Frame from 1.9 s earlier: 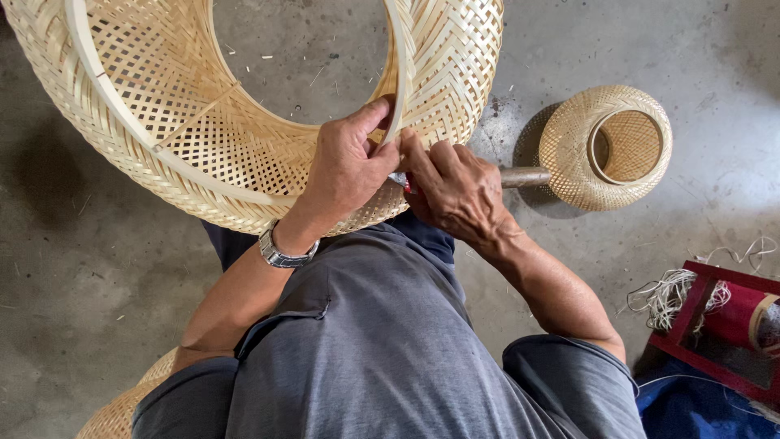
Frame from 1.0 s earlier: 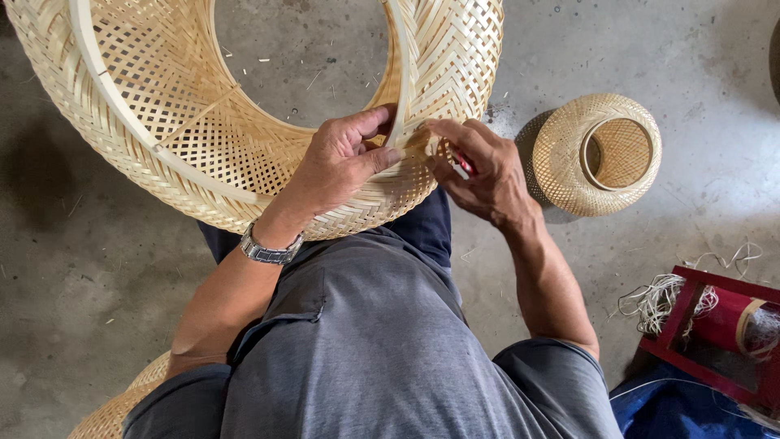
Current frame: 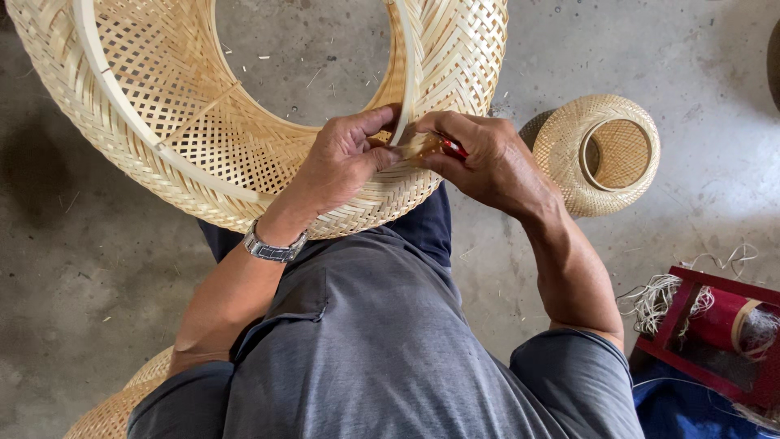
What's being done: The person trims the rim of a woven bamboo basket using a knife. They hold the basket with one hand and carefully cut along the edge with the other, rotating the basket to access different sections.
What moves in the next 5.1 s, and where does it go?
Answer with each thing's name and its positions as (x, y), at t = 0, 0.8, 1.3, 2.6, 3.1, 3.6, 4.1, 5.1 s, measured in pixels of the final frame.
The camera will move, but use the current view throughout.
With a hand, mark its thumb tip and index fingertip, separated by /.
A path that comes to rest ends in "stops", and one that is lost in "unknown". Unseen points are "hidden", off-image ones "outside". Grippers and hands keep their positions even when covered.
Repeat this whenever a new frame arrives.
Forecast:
knife with red band and wooden handle: (478, 154) (496, 171) (498, 180) (493, 195) (496, 193) (496, 187) (498, 178) (490, 181)
left hand: (401, 153)/(414, 113) (406, 124)/(412, 101) (404, 139)/(404, 117) (412, 148)/(409, 128) (412, 150)/(412, 117) (408, 151)/(411, 116) (411, 143)/(407, 132) (414, 141)/(412, 101)
right hand: (418, 161)/(420, 129) (475, 149)/(470, 99) (441, 168)/(468, 123) (428, 178)/(444, 135) (435, 179)/(436, 140) (446, 167)/(448, 124) (439, 157)/(461, 127) (423, 190)/(448, 127)

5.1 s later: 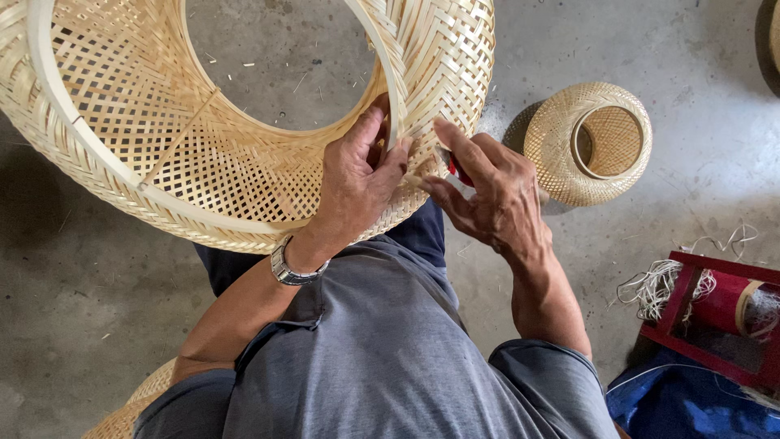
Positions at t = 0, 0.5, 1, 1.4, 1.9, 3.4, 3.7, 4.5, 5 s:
knife with red band and wooden handle: (485, 178) (485, 163) (481, 169) (488, 154) (486, 149) (488, 171) (474, 185) (466, 189) (489, 196)
left hand: (407, 140)/(404, 100) (403, 150)/(403, 98) (410, 150)/(407, 104) (403, 160)/(406, 103) (407, 164)/(406, 104) (389, 138)/(384, 122) (389, 141)/(390, 111) (398, 149)/(391, 131) (399, 160)/(391, 151)
right hand: (418, 189)/(441, 125) (411, 179)/(416, 129) (414, 185)/(418, 136) (423, 169)/(423, 129) (421, 160)/(420, 135) (438, 159)/(476, 112) (405, 193)/(425, 134) (404, 209)/(418, 149) (434, 184)/(464, 147)

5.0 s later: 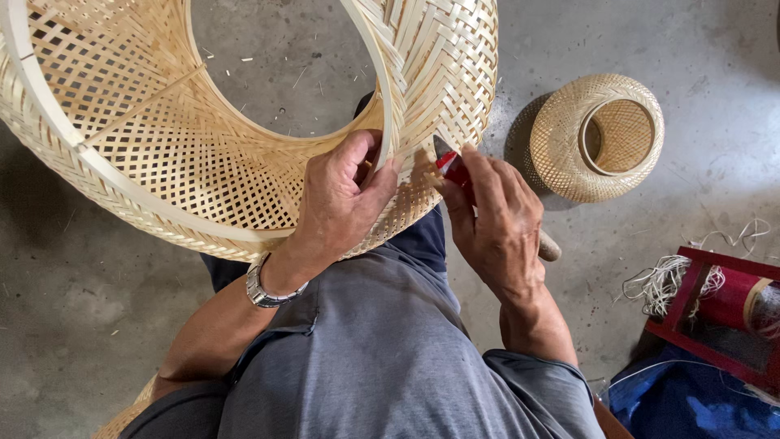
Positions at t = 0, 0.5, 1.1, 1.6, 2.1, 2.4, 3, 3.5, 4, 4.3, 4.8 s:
large woven bamboo basket: (236, 116) (236, 117) (235, 116) (236, 115) (233, 114) (231, 113) (231, 112) (234, 109) (238, 103) (227, 96) (244, 95)
knife with red band and wooden handle: (494, 198) (490, 198) (482, 200) (474, 202) (479, 202) (483, 190) (499, 162) (494, 157) (490, 172) (471, 177) (428, 193)
left hand: (400, 160)/(392, 150) (401, 160)/(396, 148) (404, 154)/(398, 143) (403, 151)/(397, 138) (401, 155)/(396, 143) (402, 155)/(396, 140) (401, 160)/(396, 147) (399, 173)/(399, 148) (309, 34)/(351, 27) (354, 20)/(360, 24) (386, 11)/(381, 15)
right hand: (437, 184)/(468, 146) (428, 183)/(450, 140) (428, 176)/(442, 142) (420, 184)/(438, 147) (422, 187)/(436, 154) (424, 178)/(432, 138) (438, 157)/(425, 131) (423, 167)/(427, 134) (426, 178)/(418, 152) (411, 184)/(408, 163) (380, 194)/(375, 166)

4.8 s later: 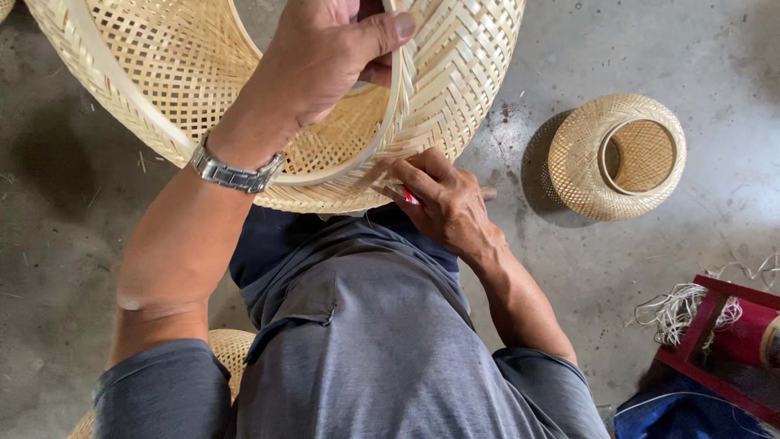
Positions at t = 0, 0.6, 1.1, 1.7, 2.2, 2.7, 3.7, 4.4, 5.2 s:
large woven bamboo basket: (271, 88) (271, 94) (270, 92) (273, 82) (269, 77) (267, 77) stops
knife with red band and wooden handle: (439, 195) (493, 162) (451, 200) (482, 170) (487, 181) (486, 183) (541, 161) (486, 198) (479, 157)
left hand: (411, 15)/(407, 19) (414, 93)/(420, 51) (410, 83)/(416, 67) (407, 114)/(408, 90) (410, 121)/(407, 109) (412, 123)/(408, 111) (415, 120)/(409, 103) (400, 126)/(410, 96) (392, 142)/(405, 108)
right hand: (392, 194)/(390, 165) (454, 144)/(489, 96) (391, 189)/(403, 141) (449, 160)/(480, 113) (432, 158)/(461, 117) (428, 159)/(452, 114) (440, 120)/(441, 111) (420, 169)/(453, 104) (404, 165)/(421, 121)

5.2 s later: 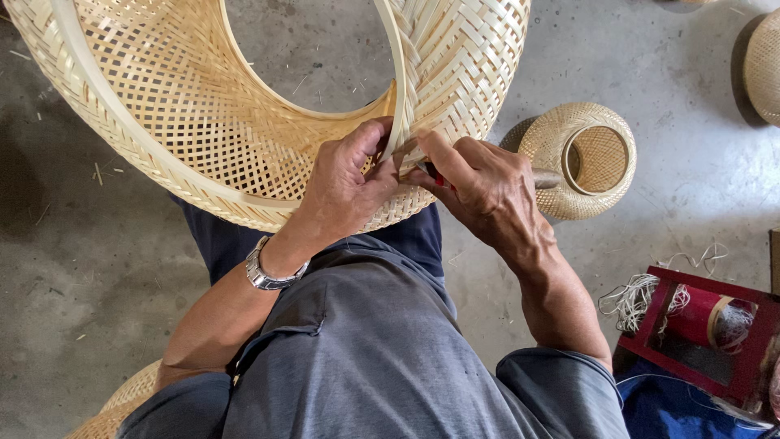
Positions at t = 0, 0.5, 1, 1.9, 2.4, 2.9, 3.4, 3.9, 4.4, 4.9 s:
large woven bamboo basket: (264, 100) (267, 95) (280, 92) (277, 91) (274, 88) (258, 90) (267, 92) (261, 98) stops
knife with red band and wooden handle: (481, 174) (511, 156) (518, 188) (529, 175) (527, 179) (474, 190) (493, 198) (497, 204) (499, 193) (484, 198)
left hand: (396, 161)/(408, 128) (389, 139)/(388, 154) (402, 104)/(419, 72) (411, 111)/(431, 81) (407, 112)/(426, 88) (417, 118)/(431, 90) (416, 141)/(417, 108) (413, 155)/(413, 120) (414, 160)/(414, 127) (409, 158)/(414, 108)
right hand: (407, 183)/(424, 140) (460, 149)/(531, 63) (500, 159)/(520, 106) (488, 105)/(501, 68) (536, 111)/(544, 81) (466, 151)/(464, 122) (489, 151)/(493, 122) (445, 188)/(469, 132) (436, 185)/(447, 139) (421, 198)/(428, 145)

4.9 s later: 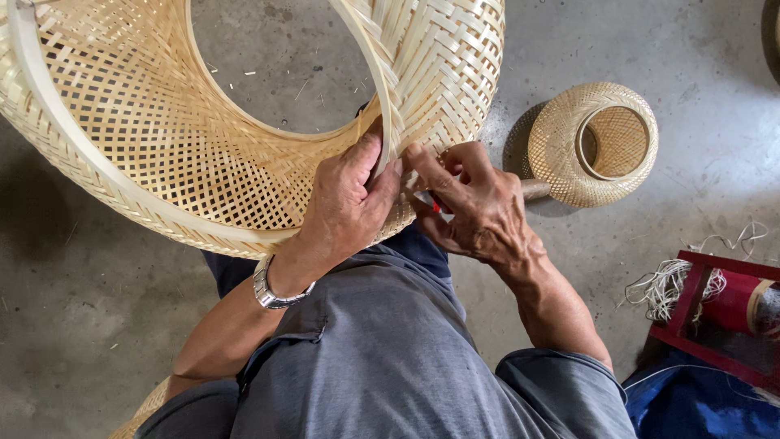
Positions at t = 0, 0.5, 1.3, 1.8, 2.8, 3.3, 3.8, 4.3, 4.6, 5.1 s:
knife with red band and wooden handle: (478, 196) (474, 199) (478, 195) (471, 190) (511, 163) (483, 182) (537, 194) (508, 185) (513, 187) (502, 194)
left hand: (396, 160)/(397, 110) (395, 156)/(397, 121) (393, 156)/(395, 116) (391, 153)/(390, 103) (399, 163)/(394, 109) (393, 130)/(403, 111) (401, 139)/(404, 103) (406, 149)/(406, 105) stops
right hand: (415, 200)/(415, 146) (411, 204)/(412, 149) (413, 196)/(407, 152) (409, 190)/(409, 146) (453, 147)/(519, 83) (447, 159)/(505, 104) (543, 163)/(529, 135) (445, 168)/(467, 118) (440, 170)/(460, 119) (430, 178)/(449, 125)

